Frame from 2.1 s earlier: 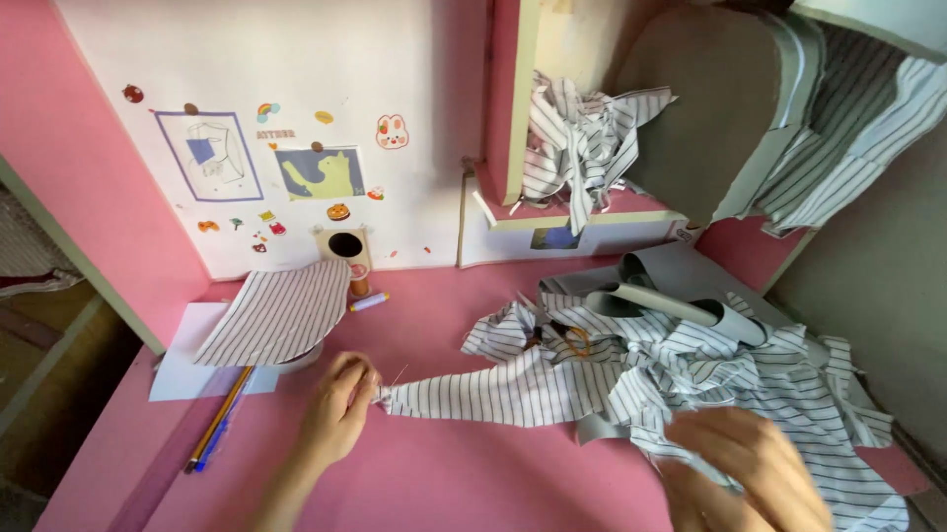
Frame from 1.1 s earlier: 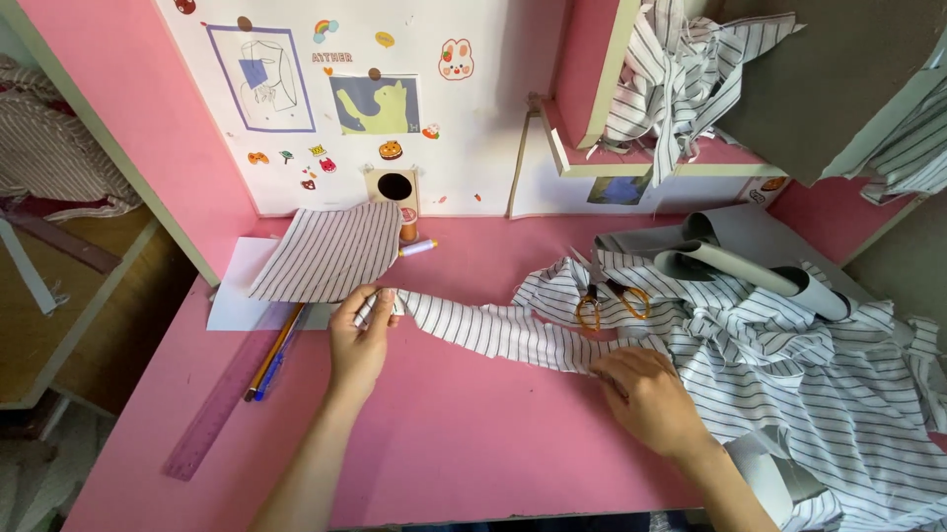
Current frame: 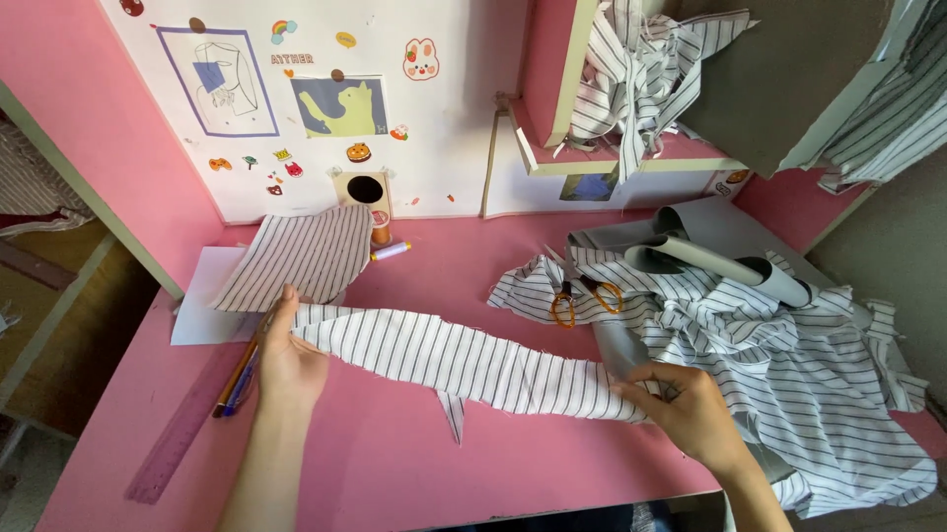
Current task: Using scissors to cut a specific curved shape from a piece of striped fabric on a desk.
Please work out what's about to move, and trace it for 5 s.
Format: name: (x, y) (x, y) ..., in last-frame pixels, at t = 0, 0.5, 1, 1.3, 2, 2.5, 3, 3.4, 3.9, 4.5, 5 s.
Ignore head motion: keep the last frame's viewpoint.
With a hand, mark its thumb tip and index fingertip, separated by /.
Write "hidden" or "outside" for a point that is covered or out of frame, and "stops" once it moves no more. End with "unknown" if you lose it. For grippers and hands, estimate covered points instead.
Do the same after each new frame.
long striped fabric scrap: (466, 364) (504, 387) (524, 417) (553, 393) (531, 425) (674, 345) (726, 245) stops
needle with thin white thread: hidden hidden hidden hidden (485, 286) (477, 288) (492, 295) (485, 283) (488, 285) (490, 302) (523, 361)
left hand: (291, 291)/(294, 299) (440, 375)/(445, 336) (514, 437)/(513, 427) (507, 330)/(513, 329) (471, 278)/(477, 280) (443, 256)/(451, 265) (487, 298)/(488, 304) (474, 283)/(479, 282) (467, 269)/(471, 271) (502, 309)/(502, 293) (520, 353)/(517, 298)
right hand: (617, 389)/(623, 398) (564, 422)/(571, 373) (496, 462)/(504, 373) (549, 396)/(540, 374) (496, 416)/(528, 420) (674, 322)/(673, 357) (642, 263)/(651, 234) (495, 316)/(503, 283) (495, 315)/(499, 288) (512, 309)/(508, 304) (519, 358)/(501, 356)

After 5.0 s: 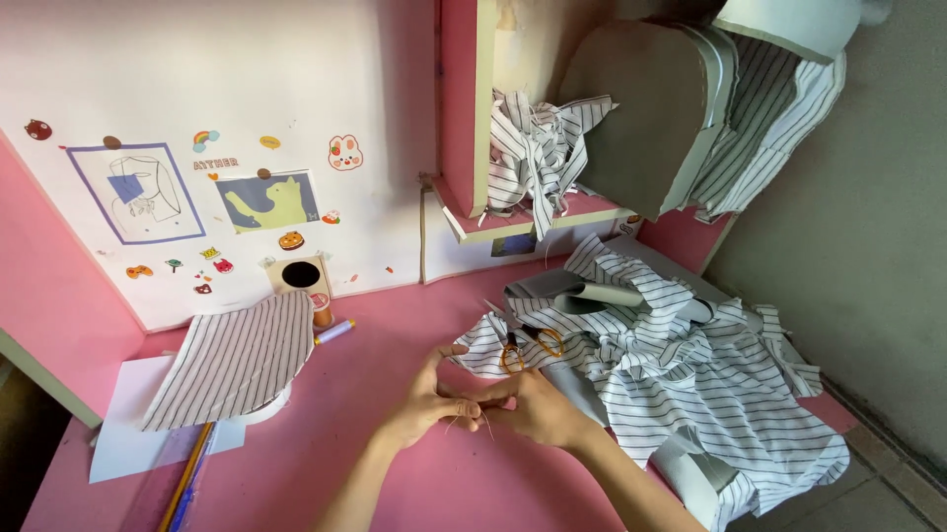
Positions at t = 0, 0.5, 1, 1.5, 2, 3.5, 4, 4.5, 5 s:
curved striped fabric panel: (234, 364) (234, 364) (234, 364) (234, 364) (234, 364) (183, 283) (431, 462) (423, 460) (398, 456)
needle with thin white thread: (482, 417) (483, 395) (463, 229) hidden hidden hidden hidden hidden hidden
left hand: (478, 409)/(467, 356) (471, 380)/(467, 336) (409, 333)/(428, 318) (400, 328)/(426, 322) (390, 334)/(419, 321) (198, 405)/(240, 340) outside/(478, 499) (365, 461)/(357, 477) outside/(423, 518)
right hand: (478, 415)/(460, 416) (487, 389)/(474, 385) (487, 231)/(478, 225) (545, 83)/(532, 51) (538, 43)/(551, 47) (482, 352)/(472, 340) (475, 355)/(471, 346) (476, 356)/(469, 349) (497, 342)/(486, 337)

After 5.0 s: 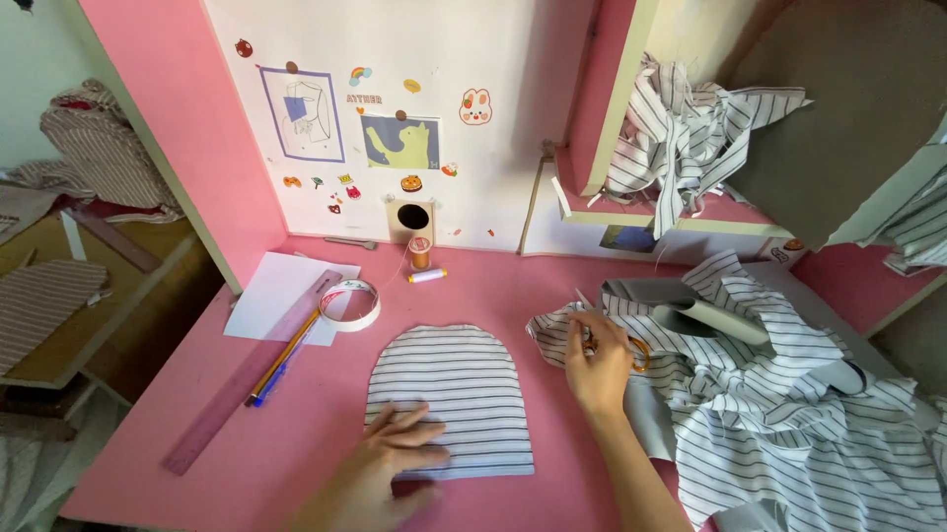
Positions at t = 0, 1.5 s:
left hand: (434, 479)/(451, 461) (445, 369)/(424, 326)
right hand: (574, 328)/(564, 319) (468, 421)/(502, 372)

